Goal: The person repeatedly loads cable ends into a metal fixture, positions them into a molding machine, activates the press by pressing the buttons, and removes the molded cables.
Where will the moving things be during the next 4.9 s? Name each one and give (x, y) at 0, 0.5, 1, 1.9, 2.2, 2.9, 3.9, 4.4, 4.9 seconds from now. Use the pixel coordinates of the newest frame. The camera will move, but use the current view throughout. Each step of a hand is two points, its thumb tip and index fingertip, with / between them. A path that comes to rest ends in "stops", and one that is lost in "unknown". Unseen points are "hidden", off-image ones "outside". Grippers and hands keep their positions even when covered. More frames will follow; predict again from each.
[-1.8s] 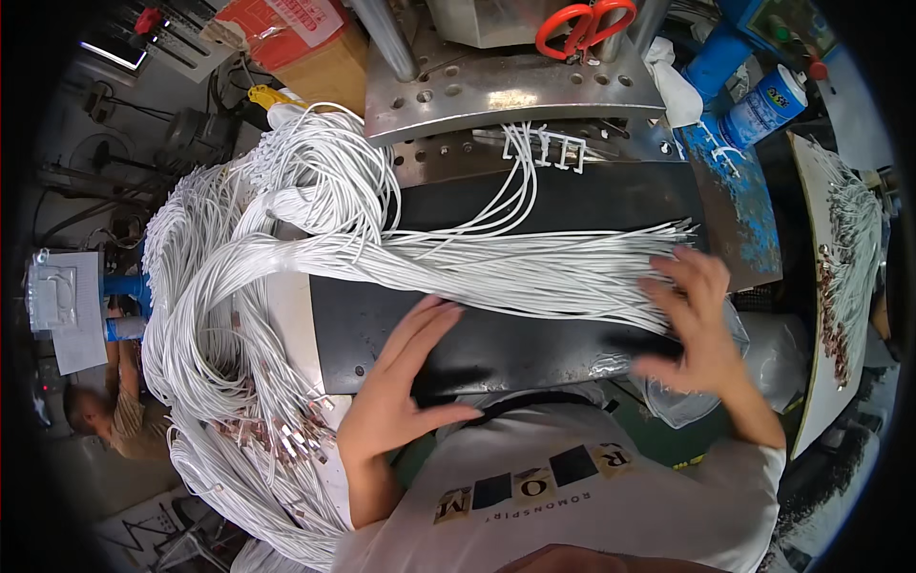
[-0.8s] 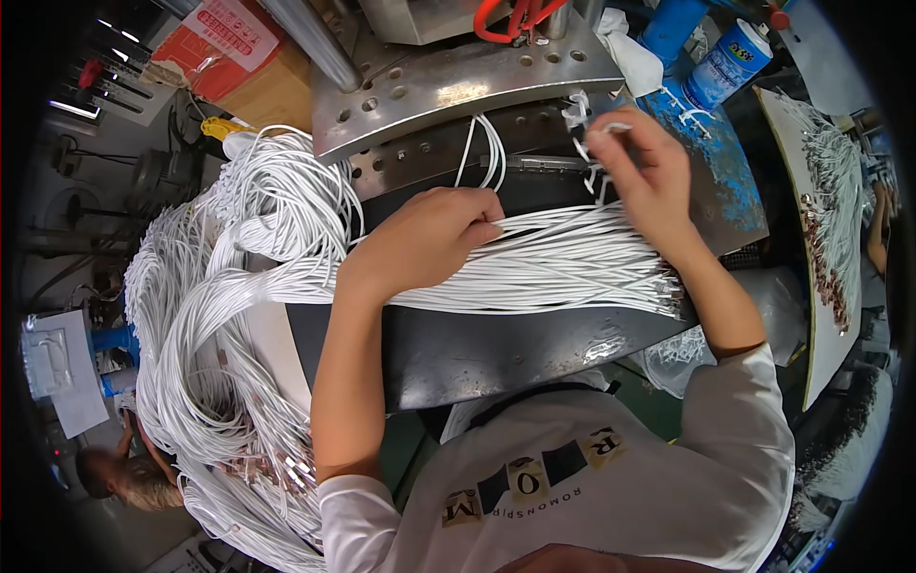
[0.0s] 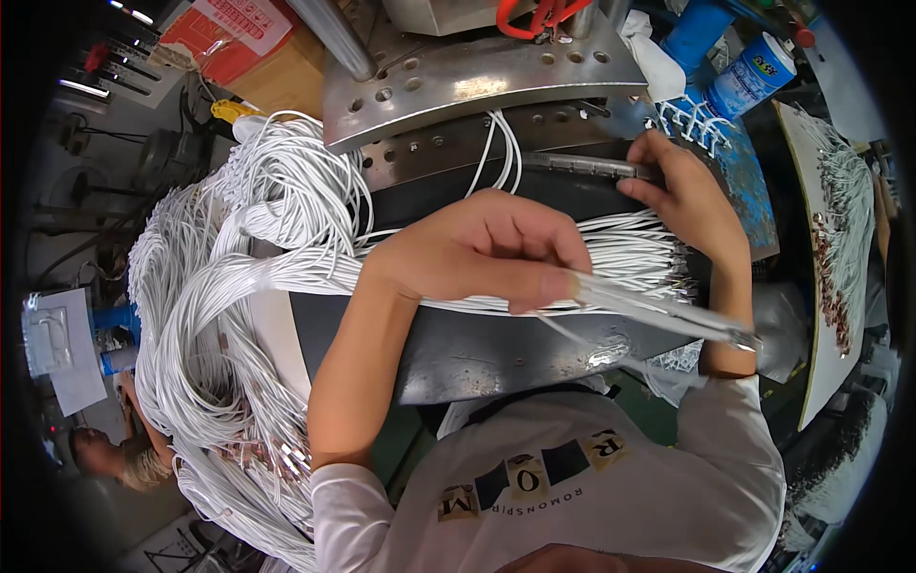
slotted metal fixture bar: (590, 166) (612, 132) (541, 154) (555, 138) (555, 144) (566, 144) (590, 173) (578, 186) (578, 186)
slotted metal fixture bar: hidden hidden hidden hidden hidden hidden hidden (466, 80) (487, 101)
bunch of four white cables: (502, 165) (502, 165) (502, 165) (502, 165) (502, 165) (502, 165) (497, 154) (488, 156) (525, 165)
bunch of four white cables: (608, 294) (549, 241) (539, 248) (549, 242) (554, 243) (567, 240) (589, 242) (580, 252) (580, 252)
left hand: (571, 289)/(572, 291) (583, 232)/(594, 233) (587, 224)/(575, 232) (569, 172)/(570, 184) (571, 170)/(573, 190) (555, 161)/(554, 170) (494, 104)/(492, 110) (503, 124)/(513, 137) (537, 189)/(531, 208)
right hand: (628, 184)/(639, 168) (628, 195)/(610, 175) (592, 183)/(578, 159) (592, 165)/(570, 142) (586, 180)/(574, 143) (597, 170)/(587, 142) (618, 182)/(611, 166) (543, 51)/(536, 25) (543, 47)/(538, 14)

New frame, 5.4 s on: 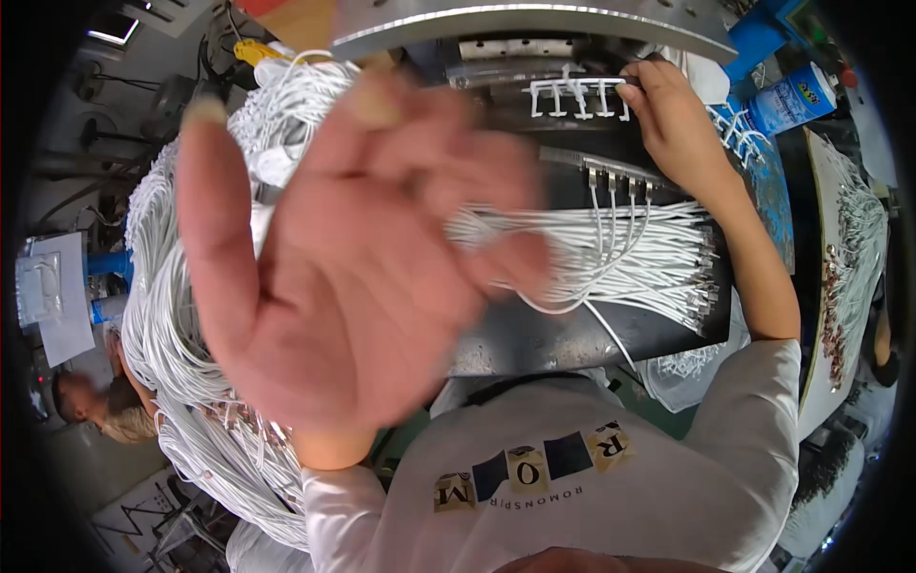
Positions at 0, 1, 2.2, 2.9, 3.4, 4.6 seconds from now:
slotted metal fixture bar: (608, 168) (619, 159) hidden (525, 46) hidden hidden
slotted metal fixture bar: (561, 95) (590, 119) stops
white plastic molding runner: (578, 95) (600, 129) stops
bunch of four white cables: (613, 241) (627, 195) (549, 136) (556, 134) stops
left hand: (197, 176)/(414, 74) (654, 246)/(650, 224) (542, 67)/(521, 23) (492, 344)/(492, 280) (402, 359)/(423, 292) (434, 318)/(456, 245)
right hand: (630, 93)/(627, 67) (670, 176)/(671, 160) (557, 80)/(550, 50) (684, 330)/(651, 280) unknown

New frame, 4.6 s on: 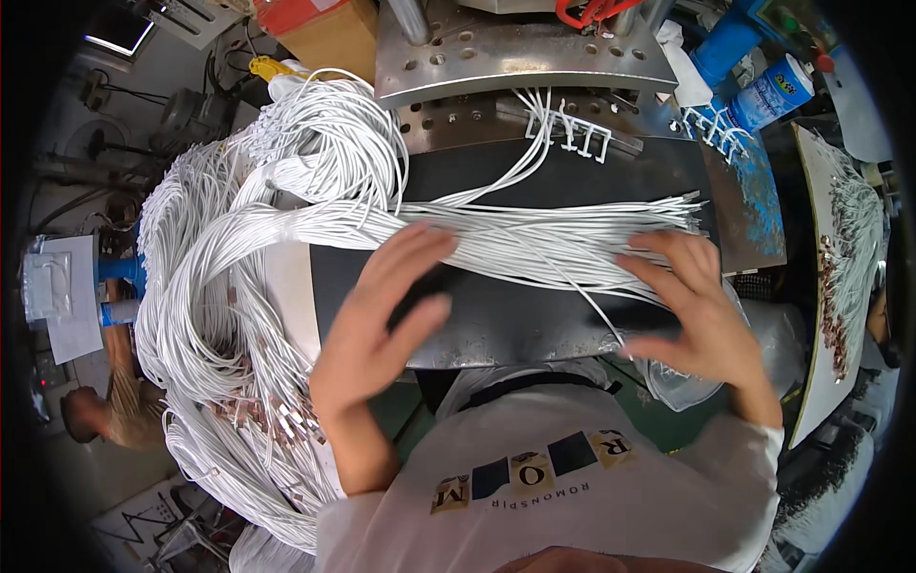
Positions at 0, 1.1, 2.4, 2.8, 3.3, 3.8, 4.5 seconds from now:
slotted metal fixture bar: (570, 127) (570, 127) (570, 127) (610, 148) (633, 108) (577, 141) (581, 132)
white plastic molding runner: (568, 132) (564, 131) (689, 133) (704, 125) stops
bunch of four white cables: hidden (530, 207) (592, 255) (671, 302) (574, 221) (559, 226) (566, 222)
left hand: (437, 309)/(454, 242) (514, 226)/(505, 210) (589, 266)/(590, 265) (669, 320)/(670, 330) (609, 193)/(611, 206) (606, 198)/(600, 207) (602, 174)/(595, 191)
right hand: (633, 340)/(626, 259) (595, 138)/(601, 116) (682, 145)/(688, 131) (659, 175)/(664, 157) (640, 178)/(635, 164) (611, 181)/(604, 160) (625, 142)/(592, 140)

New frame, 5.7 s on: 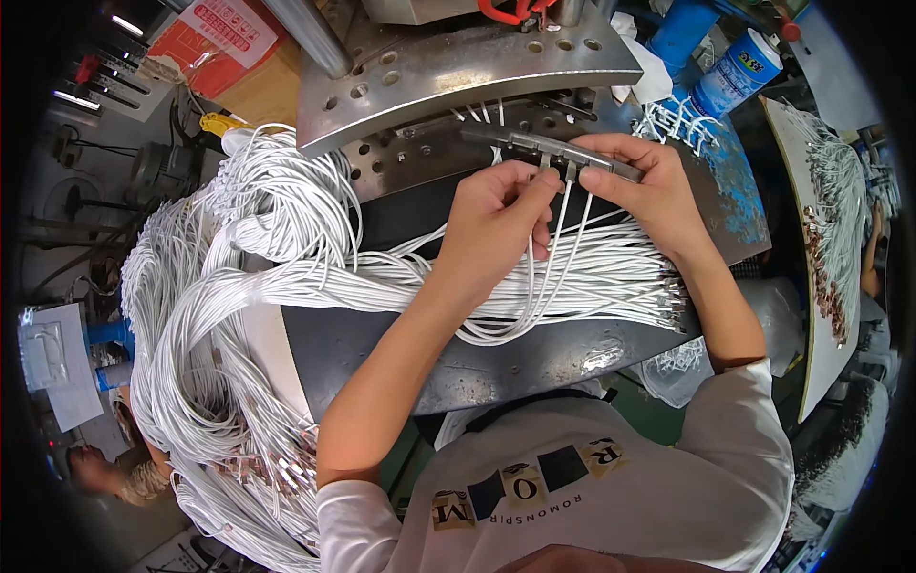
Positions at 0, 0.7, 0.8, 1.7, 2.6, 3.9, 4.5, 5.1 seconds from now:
slotted metal fixture bar: hidden (458, 89) (458, 89) (458, 89) (493, 127) (516, 155) stops
slotted metal fixture bar: (552, 148) (569, 149) (569, 150) (573, 203) (573, 203) (501, 77) (483, 83) (455, 93)
white plastic molding runner: hidden hidden hidden hidden (501, 124) (506, 170) stops
bunch of four white cables: (484, 116) (484, 116) (484, 116) (481, 161) hidden hidden hidden hidden
bunch of four white cables: (554, 244) (563, 235) (563, 235) (581, 265) (581, 265) (499, 163) stops
left hand: (557, 177)/(559, 191) (544, 167)/(544, 174) (543, 168)/(544, 175) (497, 137)/(503, 150) (423, 233)/(411, 229) (506, 97)/(489, 112) (472, 101)/(448, 71) (479, 355)/(471, 293)
right hand: (584, 178)/(573, 147) (597, 169)/(587, 146) (594, 174)/(587, 148) (525, 52)/(519, 28) (552, 111)/(555, 99) (538, 40)/(528, 22) (491, 115)/(486, 88) (621, 303)/(605, 254)

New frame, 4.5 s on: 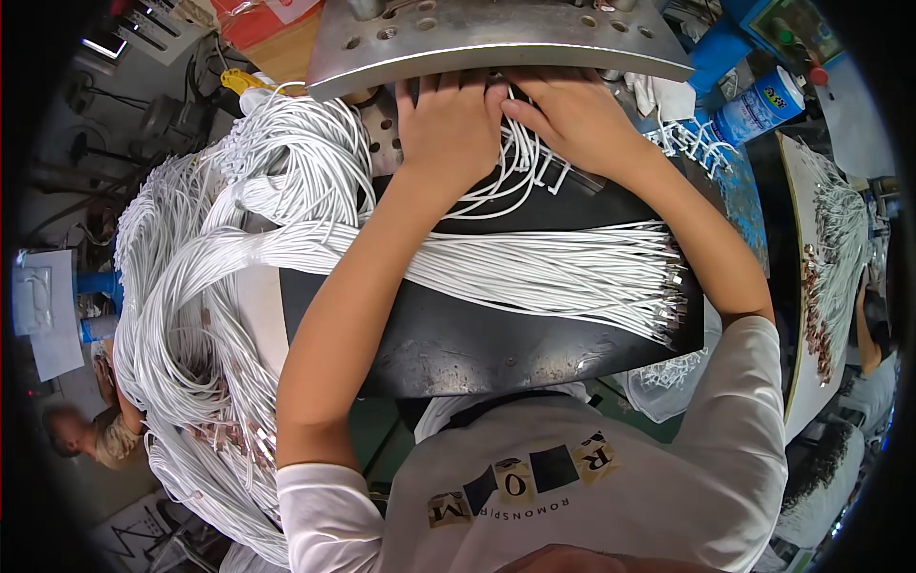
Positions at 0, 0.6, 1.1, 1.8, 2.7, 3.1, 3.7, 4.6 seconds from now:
slotted metal fixture bar: (558, 166) (558, 166) (558, 166) (558, 166) (558, 166) (611, 171) (619, 157) (577, 150)
slotted metal fixture bar: (511, 76) (488, 79) stops
white plastic molding runner: (540, 165) (540, 165) (540, 165) (540, 165) (675, 163) (718, 177) stops
bunch of four white cables: hidden hidden hidden hidden (516, 227) (573, 272) (540, 246) (563, 252)
left hand: (498, 92)/(477, 60) (475, 344)/(476, 280) (384, 383)/(415, 319) (451, 355)/(464, 276) (501, 233)/(494, 224) (580, 291)/(571, 285) (576, 235)/(580, 239) (599, 232)/(600, 241)
right hand: (515, 109)/(513, 82) (620, 310)/(611, 260) (651, 346)/(626, 296) (615, 277)/(621, 217) (666, 143)/(678, 132) (624, 186)/(639, 173) (639, 210)/(630, 193) (603, 195)/(601, 175)

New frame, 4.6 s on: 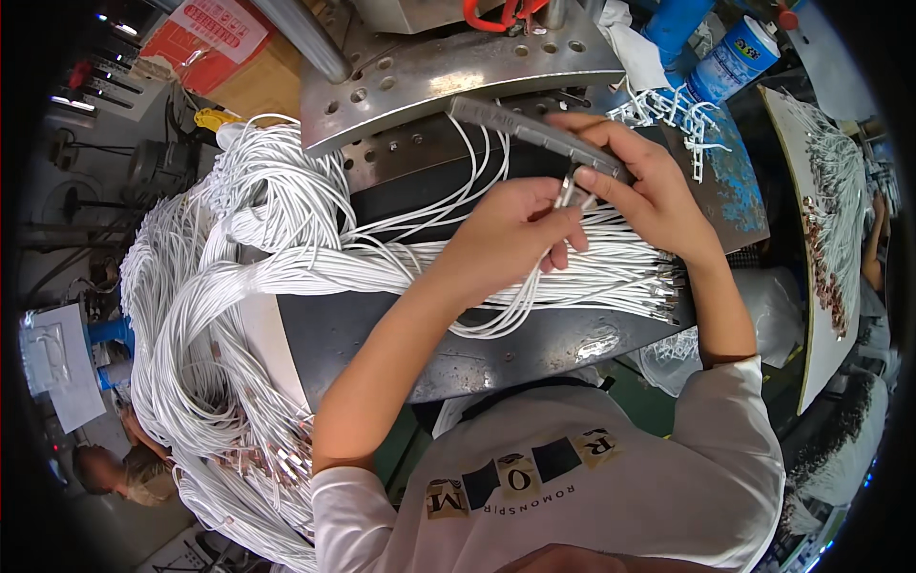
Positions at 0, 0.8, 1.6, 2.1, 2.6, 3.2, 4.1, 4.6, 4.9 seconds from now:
slotted metal fixture bar: (541, 136) (536, 139) (536, 138) (564, 126) (552, 134) (557, 119) (555, 141) (565, 171) (576, 180)
bunch of four white cables: (485, 166) (485, 166) (485, 166) (485, 166) (485, 166) (485, 166) (485, 166) (479, 149) (468, 146)
bunch of four white cables: (547, 241) (536, 244) (542, 230) (551, 219) (553, 227) (557, 222) (560, 230) (584, 237) (581, 243)
left hand: (581, 216)/(584, 224) (567, 180)/(575, 199) (550, 159)/(558, 173) (542, 160)/(542, 175) (551, 166)/(555, 179) (534, 148)/(539, 166) (538, 163)/(539, 193) (462, 98)/(461, 105) (486, 120)/(495, 133)
right hand: (579, 177)/(575, 157) (575, 146)/(544, 139) (566, 169)/(552, 133) (587, 152)/(573, 125) (577, 161)/(568, 131) (592, 146)/(584, 122) (584, 167)/(578, 138) (608, 178)/(601, 158) (548, 42)/(543, 26)

